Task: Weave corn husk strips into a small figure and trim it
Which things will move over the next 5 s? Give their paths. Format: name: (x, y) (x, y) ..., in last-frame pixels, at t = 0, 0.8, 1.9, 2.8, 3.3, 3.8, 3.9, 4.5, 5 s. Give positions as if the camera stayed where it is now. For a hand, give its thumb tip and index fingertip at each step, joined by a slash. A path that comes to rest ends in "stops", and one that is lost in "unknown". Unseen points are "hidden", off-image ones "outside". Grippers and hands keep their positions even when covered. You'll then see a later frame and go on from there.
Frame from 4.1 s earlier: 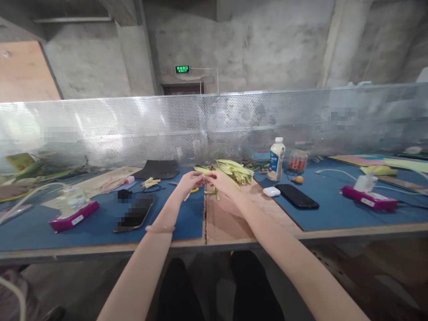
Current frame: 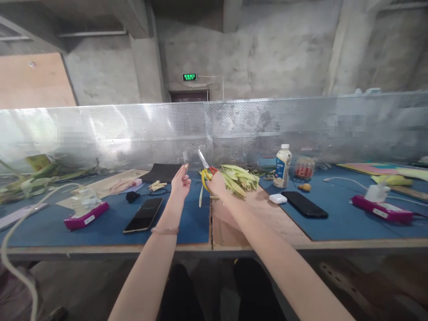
scissors with red and yellow handles: (207, 170) (205, 175) (200, 177) stops

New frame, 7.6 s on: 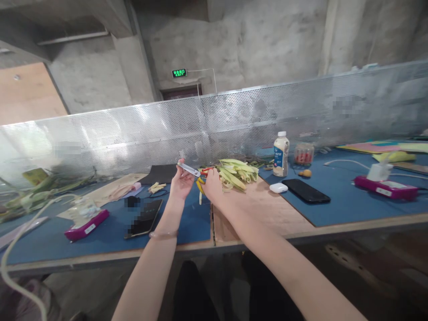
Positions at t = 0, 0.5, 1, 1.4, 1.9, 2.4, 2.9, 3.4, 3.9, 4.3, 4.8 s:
small woven corn husk figure: (181, 164) (179, 164) (181, 167) (187, 167) (194, 169) (197, 170) (201, 172) (202, 172) (229, 161) (236, 162) (215, 174)
scissors with red and yellow handles: (198, 175) (201, 170) (198, 192) (198, 194) (198, 196) (204, 197) stops
left hand: (178, 166)/(182, 162) (175, 166)/(178, 163) (174, 167)/(176, 165) (179, 167)/(182, 165) (187, 167)/(189, 165) (194, 168)/(194, 164) (197, 169)/(198, 167) (198, 170)/(199, 167) (213, 179)/(213, 177) (223, 180)/(223, 179) (206, 169)/(208, 168)
right hand: (200, 177)/(206, 173) (200, 176)/(206, 173) (198, 193)/(203, 191) (197, 194)/(202, 191) (196, 194)/(202, 191) (206, 176)/(208, 174) (203, 176)/(203, 174) (204, 177)/(204, 176) (227, 160)/(228, 161) (236, 160)/(236, 162) (223, 167)/(221, 169)

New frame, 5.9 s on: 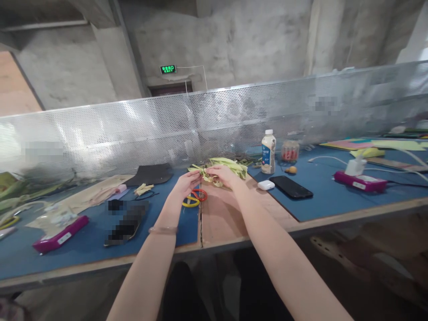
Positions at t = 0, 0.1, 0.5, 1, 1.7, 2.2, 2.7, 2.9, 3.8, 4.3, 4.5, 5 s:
right hand: (206, 170)/(205, 172) (206, 170)/(205, 172) (206, 170)/(206, 172) (205, 170)/(206, 173) (203, 171)/(204, 174) (201, 170)/(202, 171) stops

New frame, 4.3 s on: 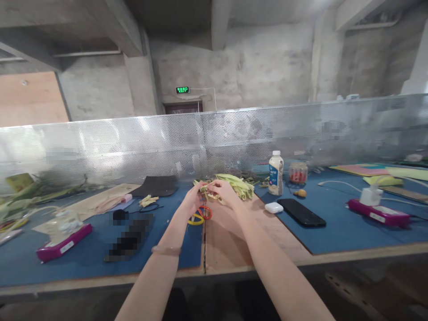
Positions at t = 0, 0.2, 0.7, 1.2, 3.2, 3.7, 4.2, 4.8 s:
small woven corn husk figure: (207, 191) (206, 191) (209, 193) (206, 190) (197, 197) (196, 194) (195, 191) (168, 188)
ball of black string: (120, 216) (120, 216) (120, 216) (120, 216) (120, 216) (132, 212) (145, 208) (157, 206)

